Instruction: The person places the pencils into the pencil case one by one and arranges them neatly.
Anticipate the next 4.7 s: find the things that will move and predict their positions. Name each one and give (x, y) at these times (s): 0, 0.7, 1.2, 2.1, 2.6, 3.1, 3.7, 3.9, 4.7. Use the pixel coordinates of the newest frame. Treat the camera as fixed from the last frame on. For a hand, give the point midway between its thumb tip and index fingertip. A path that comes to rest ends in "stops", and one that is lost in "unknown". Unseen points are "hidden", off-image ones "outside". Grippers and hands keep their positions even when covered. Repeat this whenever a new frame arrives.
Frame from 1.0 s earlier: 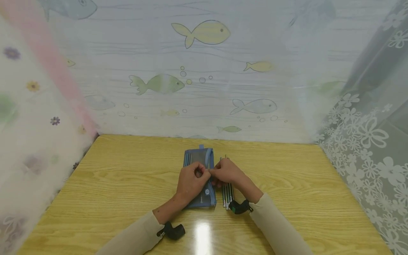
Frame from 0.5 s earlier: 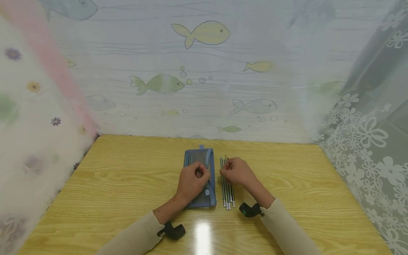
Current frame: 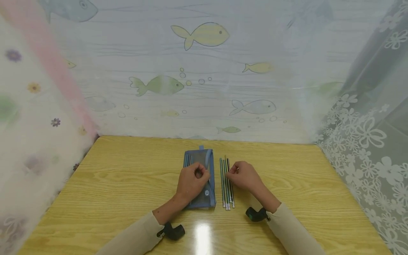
black pencil: (231, 183) (232, 183) (236, 183) (225, 177) (217, 179) (213, 180) hidden hidden hidden
right hand: (228, 175) (232, 182) (234, 183) (225, 177) (215, 177) (210, 175) (210, 174) (214, 173) (228, 178)

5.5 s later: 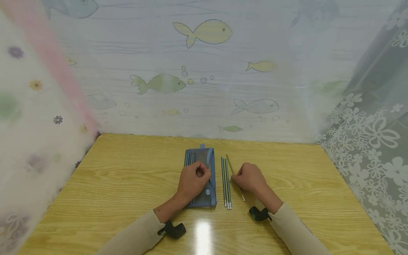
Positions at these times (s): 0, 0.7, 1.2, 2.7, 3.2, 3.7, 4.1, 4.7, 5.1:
yellow pencil: (235, 178) (225, 176) (218, 180) (213, 179) (212, 179) hidden hidden hidden hidden
right hand: (237, 180) (227, 177) (217, 179) (210, 176) (210, 175) (218, 174) (226, 178) (232, 182) (234, 184)

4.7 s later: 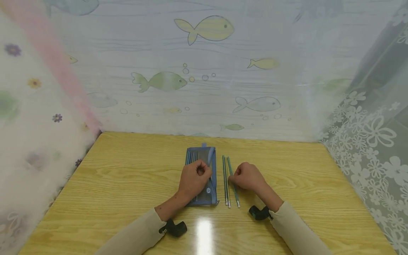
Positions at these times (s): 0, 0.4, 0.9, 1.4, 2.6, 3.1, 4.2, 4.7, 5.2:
green striped pencil: (233, 182) (237, 184) (230, 180) (220, 179) (214, 178) hidden hidden hidden hidden
right hand: (233, 180) (235, 183) (230, 178) (220, 178) (213, 171) (217, 171) (227, 177) (229, 180) (231, 181)

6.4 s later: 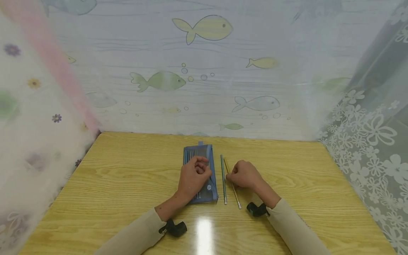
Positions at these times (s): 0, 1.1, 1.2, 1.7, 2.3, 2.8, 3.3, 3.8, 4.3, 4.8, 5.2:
yellow and black striped pencil: (233, 183) (219, 177) (218, 176) (214, 174) (210, 174) hidden hidden hidden hidden hidden hidden
teal striped pencil: (224, 180) (224, 180) (224, 180) (224, 180) (224, 180) (224, 180) (226, 181) (231, 181) (224, 176) (216, 175) (212, 175)
right hand: (231, 180) (219, 170) (218, 170) (212, 167) (210, 167) (216, 169) (224, 180) (229, 181) (224, 175) (216, 172) (211, 170)

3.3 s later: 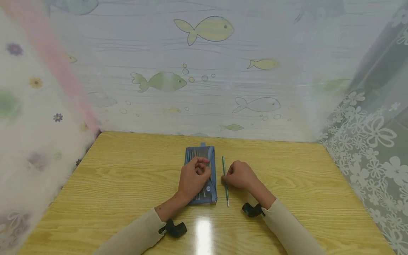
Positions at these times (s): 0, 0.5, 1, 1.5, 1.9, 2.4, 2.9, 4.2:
teal striped pencil: (226, 181) (231, 182) (225, 177) (216, 176) (212, 176) hidden hidden hidden
right hand: (224, 180) (229, 182) (224, 176) (216, 173) (211, 170) (211, 170) (211, 172) (225, 168)

